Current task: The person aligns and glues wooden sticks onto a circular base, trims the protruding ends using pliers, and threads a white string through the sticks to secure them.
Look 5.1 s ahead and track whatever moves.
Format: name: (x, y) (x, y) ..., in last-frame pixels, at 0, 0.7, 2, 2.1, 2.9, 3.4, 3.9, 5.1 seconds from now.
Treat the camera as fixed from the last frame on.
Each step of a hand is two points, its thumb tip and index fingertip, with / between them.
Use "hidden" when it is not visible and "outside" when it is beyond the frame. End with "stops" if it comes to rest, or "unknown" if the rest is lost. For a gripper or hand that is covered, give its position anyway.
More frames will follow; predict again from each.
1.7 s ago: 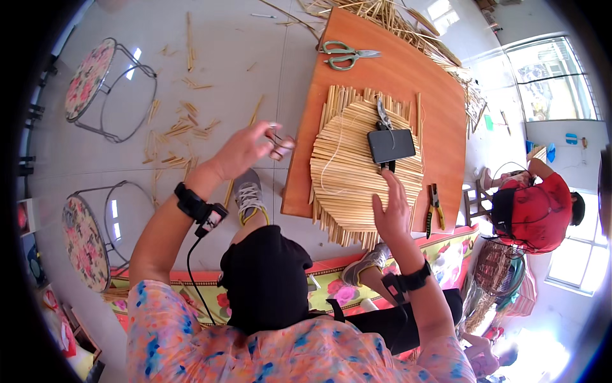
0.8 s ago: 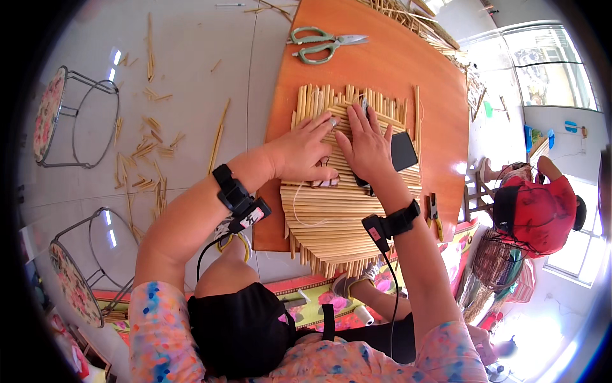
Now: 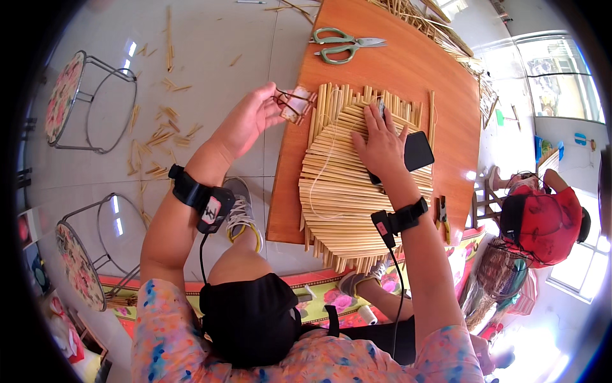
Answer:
pink metal binder clip: (297, 103) (288, 101) (349, 76) (348, 75) (350, 75) (350, 75) (346, 74) (241, 168)
left hand: (272, 85)/(294, 95) (271, 85)/(273, 105) (353, 61)/(326, 80) (346, 63)/(320, 79) (318, 92)/(302, 89) (311, 125)/(303, 124) (339, 74)/(332, 65) (240, 163)/(233, 154)
right hand: (357, 133)/(371, 108) (356, 132)/(371, 108) (356, 134)/(370, 108) (354, 134)/(369, 108) (356, 136)/(371, 110) (355, 131)/(369, 105) (354, 133)/(369, 106) (326, 233)/(333, 209)

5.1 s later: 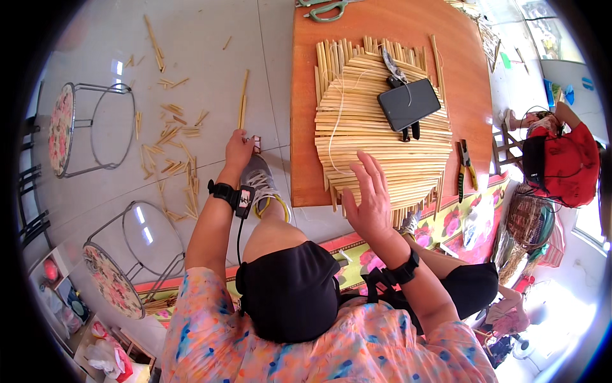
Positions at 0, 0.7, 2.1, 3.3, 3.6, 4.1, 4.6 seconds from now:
left hand: (253, 139)/(245, 133) (288, 134)/(286, 125) (294, 125)/(279, 115) (417, 159)/(437, 131) (422, 163)/(438, 133) (424, 161)/(438, 128) (428, 162)/(439, 130)
right hand: (352, 190)/(354, 164) (412, 178)/(432, 162) (431, 129)/(440, 132) (447, 172)/(464, 167) (449, 173)/(462, 169) (451, 167)/(454, 162) (439, 178)/(438, 180)

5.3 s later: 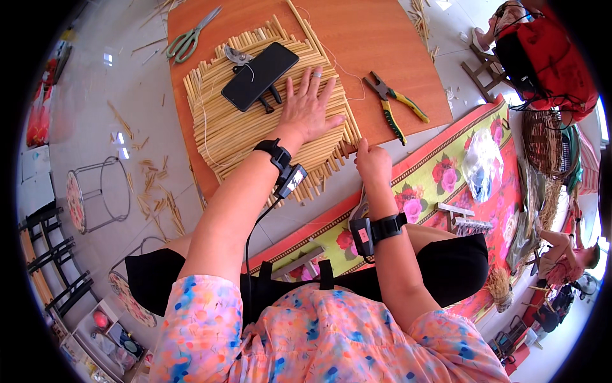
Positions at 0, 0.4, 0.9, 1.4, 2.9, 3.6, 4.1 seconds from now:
right hand: (362, 140)/(363, 157) (361, 141)/(362, 156) (367, 140)/(375, 148) (321, 87)/(324, 69) (344, 65)/(357, 44) (196, 134)/(201, 101) (234, 156)/(219, 128)

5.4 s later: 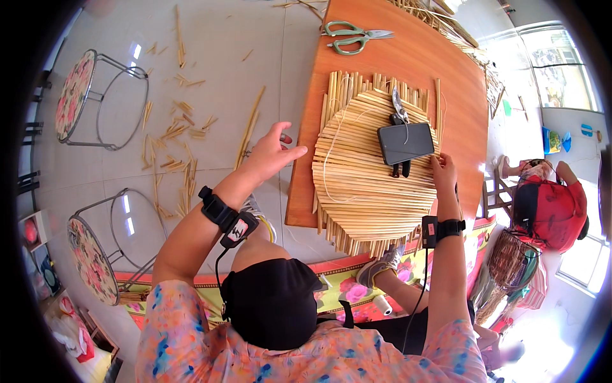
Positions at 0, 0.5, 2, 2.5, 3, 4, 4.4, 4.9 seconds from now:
pink metal binder clip: (262, 156) (262, 156) (262, 156) (262, 156) (267, 156) (273, 156) (276, 156) (286, 138)
left hand: (304, 150)/(288, 126) (312, 154)/(304, 142) (324, 159)/(324, 159) (321, 159)/(321, 158) (319, 146)/(323, 153) (266, 157)/(258, 152) (274, 158)/(266, 155) (276, 147)/(278, 136)
right hand: (432, 156)/(438, 154) (432, 156)/(439, 155) (354, 176)/(358, 151) (325, 147)/(345, 115) (329, 143)/(344, 113) stops

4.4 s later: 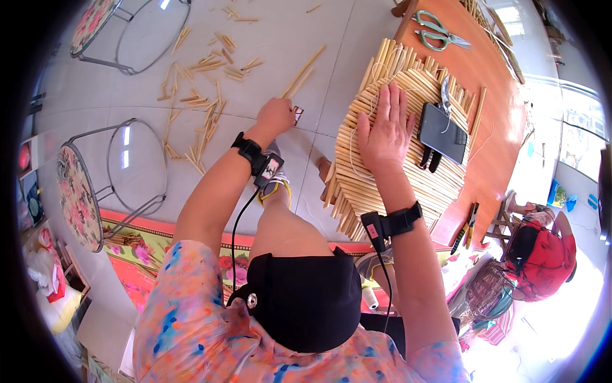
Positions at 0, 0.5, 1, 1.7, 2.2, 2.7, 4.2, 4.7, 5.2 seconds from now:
pink metal binder clip: (297, 115) (318, 95) (321, 89) (350, 104) (357, 106) (357, 106) (349, 100) stops
round panel of wooden sticks: (402, 144) (402, 144) (402, 144) (402, 144) (402, 144) (402, 144) (402, 144) (400, 151) (420, 164)
left hand: (295, 116)/(287, 112) (304, 102)/(309, 92) (307, 97)/(302, 99) (337, 101)/(320, 102) (347, 102)/(329, 104) (343, 93)/(329, 106) (309, 70)/(306, 51) (371, 167)/(396, 123) (361, 152)/(406, 119)
right hand: (363, 114)/(387, 87) (366, 114)/(388, 87) (369, 116)/(387, 89) (371, 116)/(387, 88) (372, 119)/(386, 89) (371, 120)/(386, 89) (378, 127)/(397, 97) (401, 196)/(425, 176) (405, 218)/(429, 204)

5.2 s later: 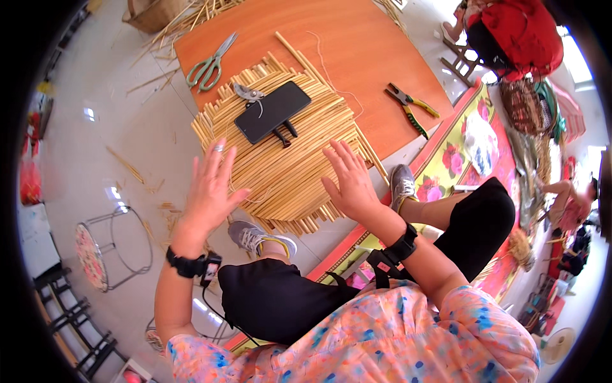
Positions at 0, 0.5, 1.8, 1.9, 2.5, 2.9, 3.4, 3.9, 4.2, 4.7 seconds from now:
left hand: (243, 191)/(234, 149) (332, 156)/(326, 93) (327, 151)/(320, 114) (326, 149)/(319, 115) (326, 146)/(318, 120) (321, 137)/(315, 120) (314, 130)/(310, 116) (297, 173)/(255, 159) (300, 173)/(258, 159) (311, 206)/(298, 177)
right hand: (326, 179)/(329, 150) (340, 149)/(351, 127) (338, 153)/(346, 131) (335, 153)/(343, 130) (311, 140)/(323, 110) (308, 141)/(320, 111) (311, 144)/(317, 114) unknown

